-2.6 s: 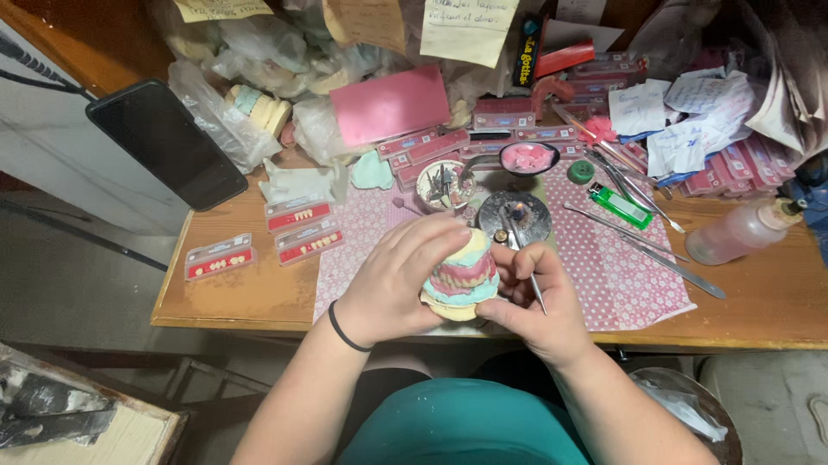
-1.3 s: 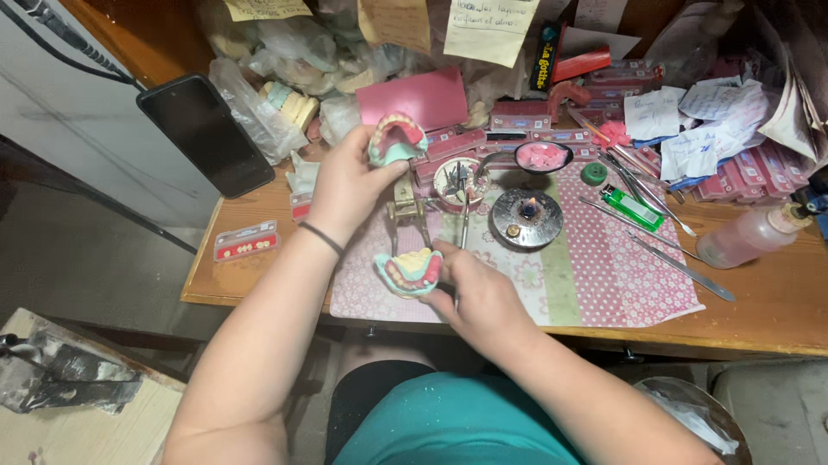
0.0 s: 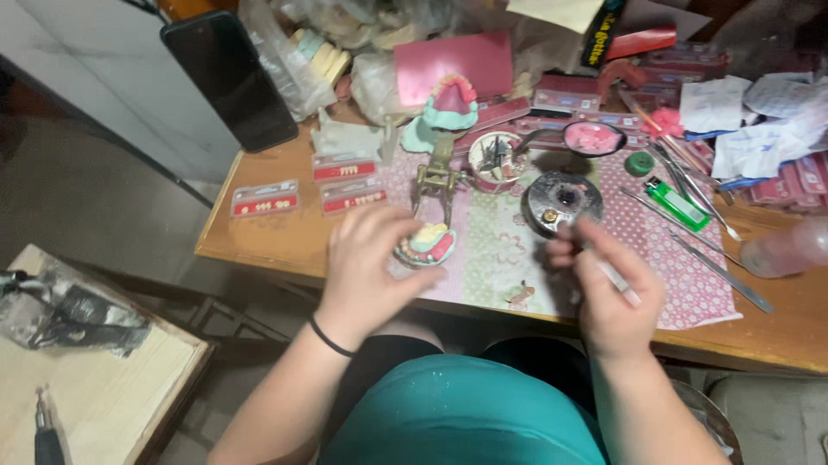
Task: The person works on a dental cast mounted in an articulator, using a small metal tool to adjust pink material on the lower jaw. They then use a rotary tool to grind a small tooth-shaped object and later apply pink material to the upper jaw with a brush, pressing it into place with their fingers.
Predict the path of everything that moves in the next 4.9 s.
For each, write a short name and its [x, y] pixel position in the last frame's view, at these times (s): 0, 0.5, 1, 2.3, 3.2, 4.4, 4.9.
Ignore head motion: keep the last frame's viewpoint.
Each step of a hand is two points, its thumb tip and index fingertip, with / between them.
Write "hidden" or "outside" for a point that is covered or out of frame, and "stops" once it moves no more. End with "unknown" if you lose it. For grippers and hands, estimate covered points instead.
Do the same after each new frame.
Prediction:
metal articulator with upper and lower dental casts: [436, 187] [428, 186] [431, 185] [431, 187] [436, 181] [458, 172] [458, 172]
slim metal wax carver: [605, 267] [489, 309] [466, 302] [497, 269] [504, 273] [503, 272] [540, 254]
small piece of pink wax: [441, 245] [441, 245] [441, 245] [441, 245] [441, 234] [450, 187] [491, 230]
left hand: [444, 275]/[422, 227] [437, 265]/[430, 247] [434, 265]/[430, 247] [439, 266]/[429, 252] [437, 241]/[425, 249] [450, 201]/[440, 196] [497, 236]/[474, 225]
right hand: [578, 256]/[580, 226] [480, 307]/[466, 296] [459, 318]/[449, 300] [471, 252]/[460, 266] [491, 261]/[475, 269] [492, 263]/[477, 270] [497, 241]/[509, 239]

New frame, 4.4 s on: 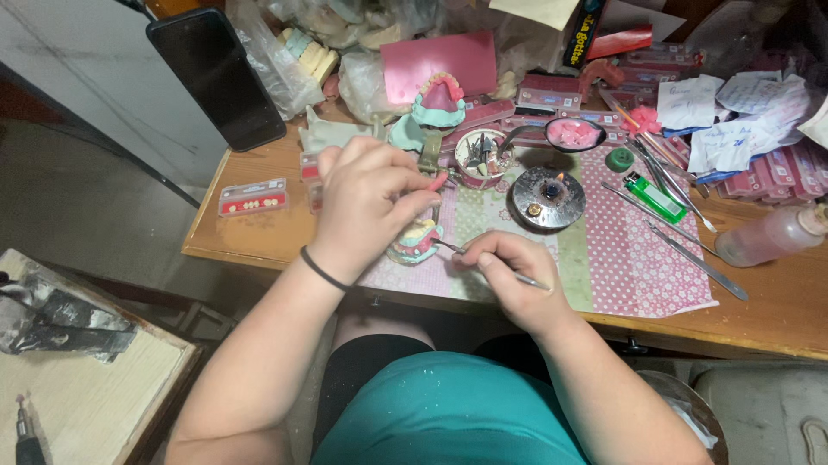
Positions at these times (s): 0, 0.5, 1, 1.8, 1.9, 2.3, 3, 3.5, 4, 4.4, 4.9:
metal articulator with upper and lower dental casts: [431, 168] [431, 168] [431, 168] [431, 168] [431, 168] [431, 168] [431, 168] [431, 168] [431, 168] [415, 174] [405, 170]
slim metal wax carver: [492, 265] [529, 245] [735, 167] [707, 191] [663, 216] [639, 217] [605, 220] [618, 223] stops
translucent squeeze-bottle alcohol torch: [768, 235] [768, 235] [768, 235] [768, 235] [768, 235] [768, 235] [768, 235] [768, 235] [780, 248] [609, 247] [514, 269]
small piece of pink wax: [439, 182] [479, 224] [679, 141] hidden hidden hidden hidden hidden hidden hidden hidden
left hand: [439, 195]/[429, 191] [484, 228]/[462, 219] [403, 138]/[369, 174] [390, 138]/[394, 133] [396, 140]/[397, 132] [397, 140]/[394, 141] [401, 146]/[398, 143] [397, 148]/[397, 145] [375, 166]/[374, 150] [416, 279]/[413, 223] [423, 264]/[418, 192]
right hand: [481, 256]/[466, 264] [485, 234]/[497, 233] [678, 155]/[706, 146] [691, 182]/[686, 170] [652, 217]/[650, 185] [635, 232]/[622, 232] [599, 229]/[612, 221] [770, 261]/[800, 298] [733, 241]/[756, 240] [568, 260]/[620, 223] [492, 298]/[515, 247]

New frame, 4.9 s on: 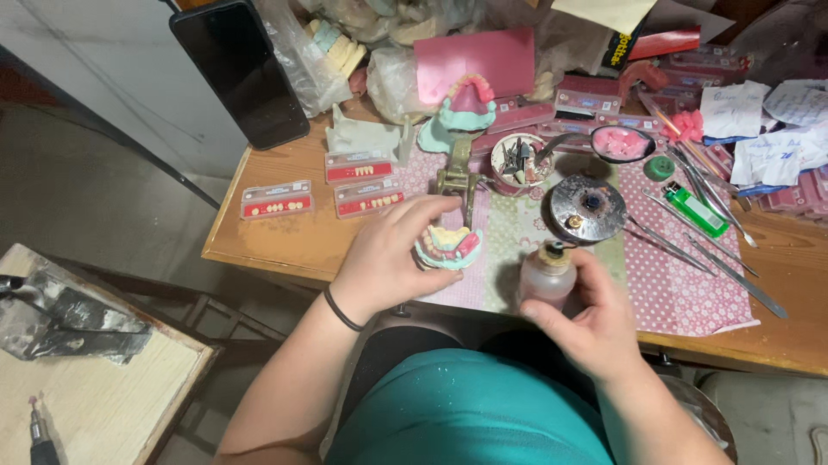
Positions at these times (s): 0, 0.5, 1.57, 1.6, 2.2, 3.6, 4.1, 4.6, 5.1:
flat-handled metal scalpel: [743, 280] [743, 280] [743, 280] [743, 280] [743, 280] [708, 271] [568, 271] [493, 270] [493, 270]
translucent squeeze-bottle alcohol torch: [547, 279] [510, 283] [501, 278] [501, 278] [686, 250] [811, 258] stops
left hand: [459, 276]/[458, 202] [460, 264]/[434, 185] [459, 262]/[427, 180] [459, 262]/[428, 181] [454, 275]/[432, 205] [480, 294]/[482, 233] [477, 285]/[488, 232] [474, 282]/[489, 223] [472, 281]/[491, 226]
right hand: [528, 311]/[553, 259] [494, 313]/[513, 251] [482, 301]/[497, 247] [482, 300]/[498, 247] [657, 263]/[701, 239] [725, 294]/[728, 276] [579, 287]/[561, 266] [480, 275]/[515, 287] [481, 279]/[518, 288]

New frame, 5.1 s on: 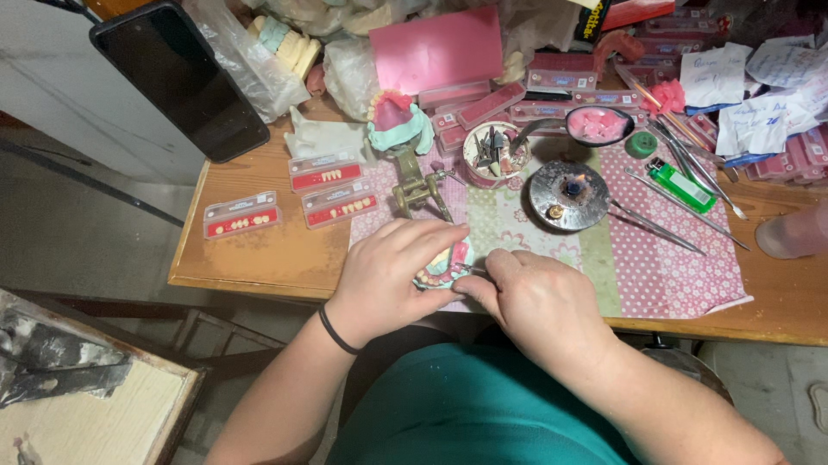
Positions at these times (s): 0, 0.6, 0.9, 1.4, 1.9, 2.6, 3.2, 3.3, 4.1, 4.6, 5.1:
flat-handled metal scalpel: [477, 271] [474, 274] [470, 276] [468, 276] [466, 275] [464, 276] [520, 266] [530, 264] [605, 250] [554, 265] outside
left hand: [454, 288]/[468, 229] [459, 290]/[468, 235] [460, 290]/[467, 235] [460, 290]/[467, 236] [457, 291]/[466, 235] [454, 285]/[465, 231] [450, 289]/[463, 233] [452, 284]/[463, 233] [455, 285]/[458, 230] [456, 288]/[461, 234] [427, 285]/[428, 217]
right hand: [464, 284]/[503, 288] [465, 279]/[499, 294] [463, 275]/[496, 303] [462, 272]/[497, 309] [463, 274]/[498, 310] [463, 273]/[495, 314] [473, 272]/[493, 311] [480, 264]/[504, 308] [581, 258]/[626, 279] [555, 265]/[558, 252] outside/[827, 382]

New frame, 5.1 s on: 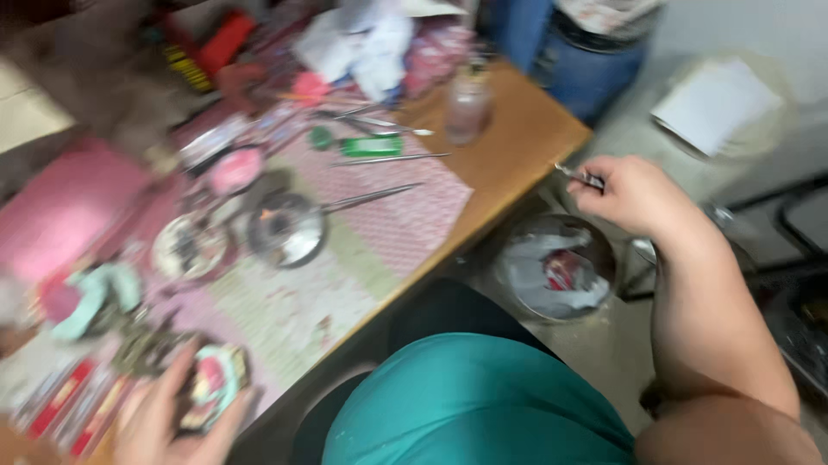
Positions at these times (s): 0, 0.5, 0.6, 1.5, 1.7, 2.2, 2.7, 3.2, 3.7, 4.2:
metal articulator with upper and lower dental casts: [145, 346] [143, 348] [149, 353] [125, 363] [119, 368] [117, 371] [140, 349] [142, 358] stops
flat-handled metal scalpel: [585, 178] [604, 130] [570, 100] [316, 311] [305, 319] [317, 324] [460, 151] [360, 248] [262, 343] [258, 357]
translucent squeeze-bottle alcohol torch: [467, 106] [467, 106] [467, 106] [314, 357] [307, 369] [313, 361] [418, 173] [465, 108] [463, 117] [463, 117]
left hand: [250, 392]/[191, 343] [248, 381]/[199, 341] [254, 390]/[199, 341] [260, 408]/[154, 350] [248, 412]/[149, 347] [247, 415]/[146, 350] [256, 406]/[178, 350] [253, 409]/[195, 352] [257, 402]/[197, 352] [256, 401]/[198, 351]
right hand: [576, 192]/[578, 189] [553, 157]/[603, 158] [505, 159]/[559, 135] [308, 396]/[336, 336] [300, 404]/[331, 348] [305, 401]/[326, 353] [404, 195]/[453, 172] [469, 114]/[509, 106] [280, 347]/[271, 346] [249, 376]/[300, 347]

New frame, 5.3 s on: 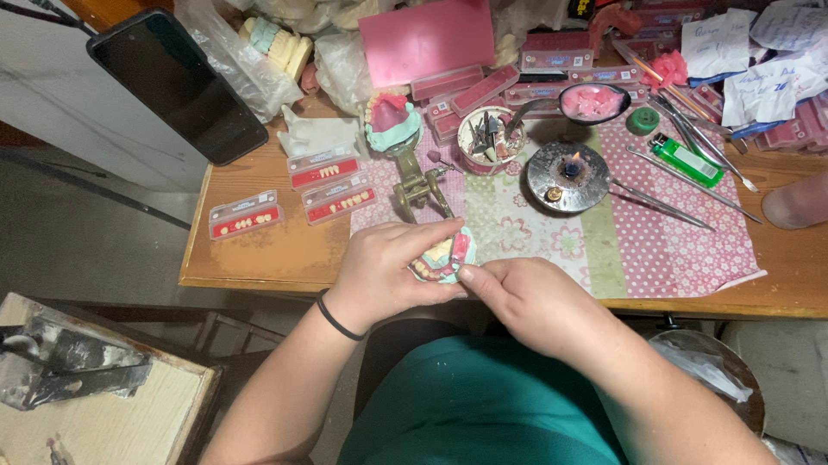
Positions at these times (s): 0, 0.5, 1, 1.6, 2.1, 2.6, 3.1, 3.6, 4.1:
metal articulator with upper and lower dental casts: [419, 191] [420, 193] [418, 192] [413, 191] [389, 184] [419, 190] stops
flat-handled metal scalpel: [459, 269] hidden hidden outside outside [749, 216] [648, 190] [621, 211] [621, 211]
left hand: [462, 287]/[460, 225] [463, 290]/[463, 229] [464, 291]/[462, 230] [462, 311]/[456, 238] [418, 292]/[416, 216] [441, 306]/[430, 231] [244, 234]/[233, 283] [291, 237]/[274, 205] [305, 220]/[306, 207]
right hand: [461, 269]/[481, 310] [497, 270]/[504, 252] [470, 267]/[462, 265] [773, 273]/[754, 271] outside [745, 229]/[739, 222] [673, 189]/[696, 243] [389, 292]/[385, 231] [291, 302]/[334, 245]

